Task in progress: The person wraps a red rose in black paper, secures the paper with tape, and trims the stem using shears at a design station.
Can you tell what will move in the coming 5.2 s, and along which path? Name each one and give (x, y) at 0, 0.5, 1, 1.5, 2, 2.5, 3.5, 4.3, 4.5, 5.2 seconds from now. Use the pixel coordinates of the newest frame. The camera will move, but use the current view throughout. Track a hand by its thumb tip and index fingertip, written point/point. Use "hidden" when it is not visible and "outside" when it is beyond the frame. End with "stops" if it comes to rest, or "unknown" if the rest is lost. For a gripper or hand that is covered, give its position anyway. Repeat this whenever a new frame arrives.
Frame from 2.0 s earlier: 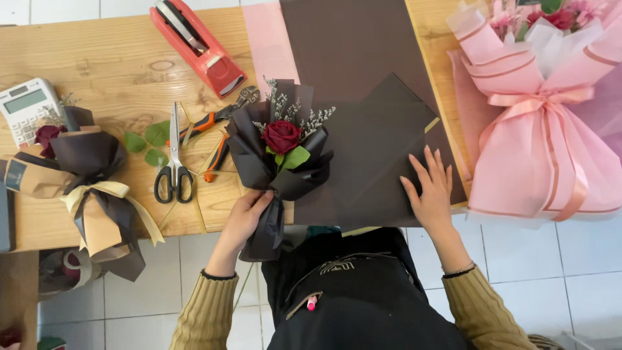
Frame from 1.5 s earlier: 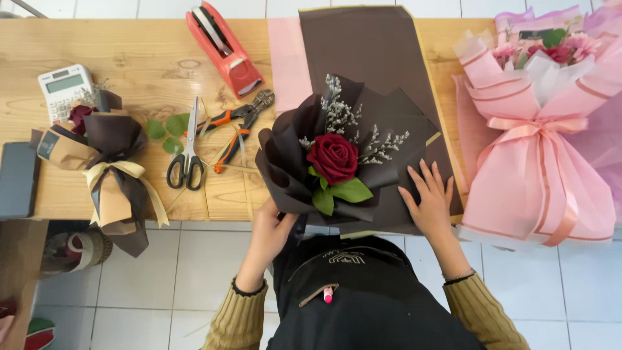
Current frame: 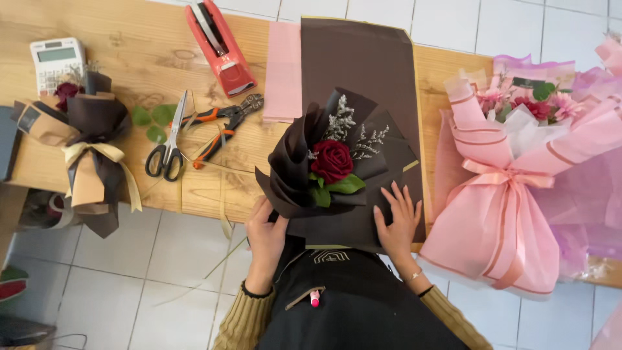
red rose bouquet in black paper: (326, 170) (334, 161) (370, 156) (385, 146) (369, 147) (364, 148) (364, 148) (364, 148) (364, 148) (379, 157)
black wrapping paper sheet: (350, 222) (353, 217) (350, 203) stops
black and tan bouquet with cream ribbon: (86, 144) (86, 144) (86, 144) (86, 144) (86, 144) (86, 144) (73, 172) (102, 150) stops
left hand: (289, 207)/(281, 194) (310, 192)/(306, 192) (340, 176)/(335, 173) (357, 165)/(355, 162) (338, 173)/(336, 170) (142, 139)/(137, 140) (89, 208)/(125, 185) (189, 148)/(164, 132) (341, 184)/(323, 158) (351, 190)/(346, 178)
right hand: (375, 212)/(381, 195) (377, 206)/(383, 187) (371, 214)/(380, 198) (361, 220)/(370, 194) (364, 218)/(369, 192) (364, 219)/(369, 194) (369, 218)/(373, 193) (375, 213)/(384, 191) (374, 219)/(383, 197) (376, 218)/(383, 202)

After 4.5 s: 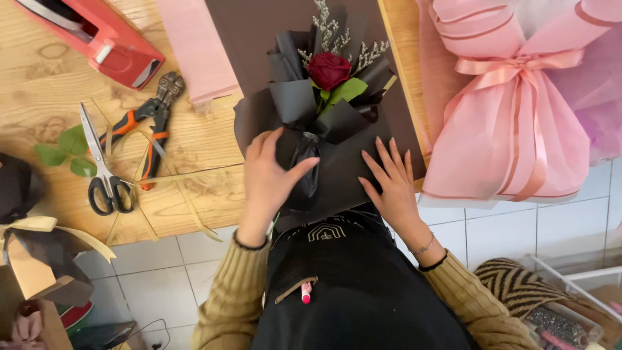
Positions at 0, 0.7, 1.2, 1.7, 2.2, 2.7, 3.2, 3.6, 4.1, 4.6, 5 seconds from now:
red rose bouquet in black paper: (324, 97) (344, 103) stops
black wrapping paper sheet: (328, 165) (328, 165) (328, 165) (331, 165) (330, 167) (322, 162) (316, 163) (318, 160) (319, 160) (320, 161) (324, 163)
left hand: (306, 159)/(275, 132) (323, 156)/(311, 145) (318, 146)/(309, 135) (325, 155)/(311, 142) (320, 154)/(312, 141) (321, 159)/(313, 143) (322, 149)/(317, 145) (320, 144)/(310, 139) (323, 143)/(313, 139) (321, 141)/(317, 142) (321, 143)/(317, 145)
right hand: (359, 178)/(362, 152) (361, 176)/(365, 155) (379, 173)/(383, 151) (380, 181)/(401, 163) (383, 184)/(396, 175) (331, 166)/(336, 160) (340, 164)/(335, 148) (354, 165)/(364, 154) (335, 151)/(342, 153) (332, 149)/(336, 154) (331, 147)/(336, 154)

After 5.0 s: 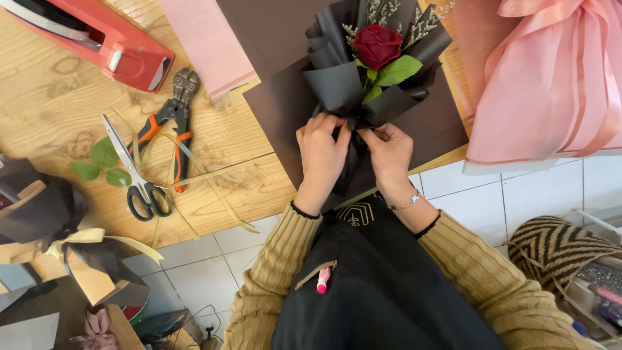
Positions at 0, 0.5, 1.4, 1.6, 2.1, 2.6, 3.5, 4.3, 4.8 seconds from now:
red rose bouquet in black paper: (369, 73) (368, 78) (370, 78) (372, 77) (373, 74) (395, 80) (368, 92) (376, 96) (387, 102)
black wrapping paper sheet: (352, 144) (339, 143) (345, 146) (348, 145) (350, 142) (346, 145) (346, 166) (353, 176) (356, 184)
left hand: (348, 124)/(344, 127) (275, 130)/(242, 124) (345, 126)/(343, 121) (347, 122)/(342, 119) (349, 120)/(345, 121) (323, 125)/(311, 112) (343, 148)/(334, 137) (343, 161)/(335, 154) (342, 166)/(338, 160)
right hand: (359, 126)/(365, 133) (361, 127)/(367, 132) (362, 130)/(365, 132) (363, 129)/(367, 131) (359, 128)/(366, 131) (372, 137)/(374, 137) (363, 152)/(367, 140) (369, 169)/(374, 151) (368, 183)/(378, 158)

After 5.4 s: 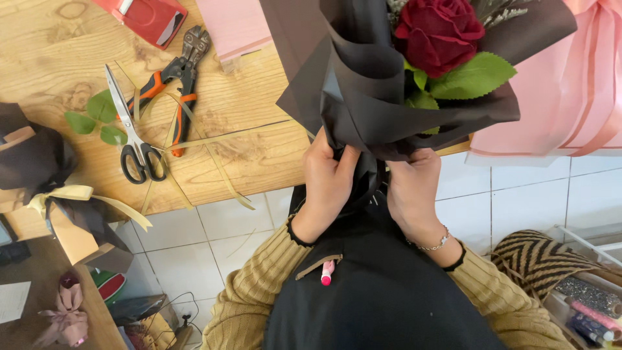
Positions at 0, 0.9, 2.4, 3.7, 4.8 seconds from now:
red rose bouquet in black paper: (418, 83) (405, 89) (349, 81) (268, 99) (378, 160)
black wrapping paper sheet: (369, 160) (366, 171) (358, 164) (293, 192) hidden
left hand: (352, 138)/(352, 134) (347, 163)/(355, 142) (336, 157)/(340, 150) (309, 184)/(321, 177) (333, 187)/(352, 181)
right hand: (379, 145)/(386, 137) (373, 155)/(377, 142) (367, 150)/(373, 153) (441, 131)/(466, 64) (476, 85)/(490, 80)

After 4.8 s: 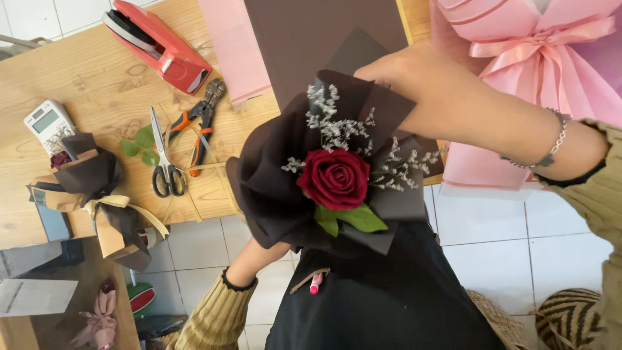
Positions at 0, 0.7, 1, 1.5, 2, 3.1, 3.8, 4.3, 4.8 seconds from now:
red rose bouquet in black paper: (326, 180) (323, 141) (277, 153) (306, 184) (277, 221) (82, 278) (89, 293) (82, 296) (57, 291)
black wrapping paper sheet: hidden (308, 208) (286, 207) (270, 229) (255, 250) (129, 298) (140, 307) (135, 308) (109, 300)
strip of clear tape: hidden hidden hidden hidden hidden hidden (153, 79) (210, 110) (164, 188)
left hand: (304, 206)/(321, 201) (313, 210)/(319, 219) (292, 217)/(292, 231) (278, 219)/(280, 208) (237, 262)/(234, 250) (141, 291)/(142, 306) (149, 298)/(154, 310) (145, 299)/(148, 312) (113, 296)/(121, 287)
right hand: (376, 120)/(382, 117) (357, 65)/(352, 65) (319, 59)/(330, 75) (323, 108)/(318, 101) (263, 173)/(254, 169) (141, 49)/(148, 38) (155, 79)/(173, 82) (171, 82)/(178, 82) (140, 174)/(142, 175)

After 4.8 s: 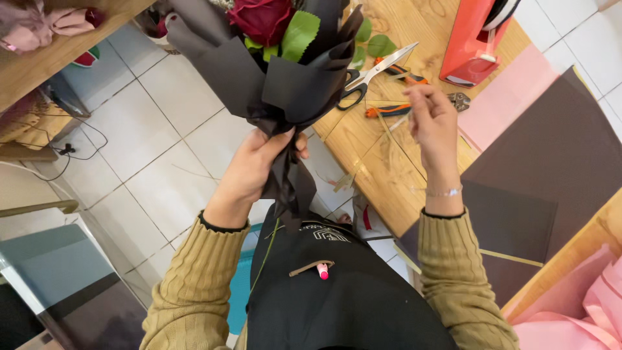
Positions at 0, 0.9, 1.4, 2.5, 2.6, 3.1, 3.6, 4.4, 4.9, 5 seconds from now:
red rose bouquet in black paper: (272, 63) (294, 88) (322, 91) (313, 91) (310, 93) (327, 110) (333, 121) (336, 117) (357, 119) (357, 119)
black wrapping paper sheet: (282, 126) (300, 148) (316, 150) (309, 139) (307, 136) (317, 158) (314, 168) (315, 161) (335, 167) (337, 166)
strip of clear tape: (400, 119) (352, 156) (345, 160) (347, 177) (349, 194) (353, 171) (376, 170) (366, 179) (357, 180) (358, 176)
left hand: (293, 131)/(302, 132) (317, 149)/(340, 152) (322, 153)/(341, 160) (320, 145)/(330, 162) (318, 143)/(329, 159) (320, 162)/(333, 187) (320, 171)/(352, 178) (317, 165)/(309, 197) (327, 174)/(304, 197) (332, 174)/(314, 196)
right hand: (414, 92)/(408, 91) (350, 158)/(350, 132) (348, 170)/(376, 154) (355, 172)/(366, 167) (357, 192)/(360, 189) (351, 175)/(364, 172) (394, 179)/(363, 145) (375, 175)/(384, 175) (364, 170)/(378, 171) (368, 164)/(381, 158)

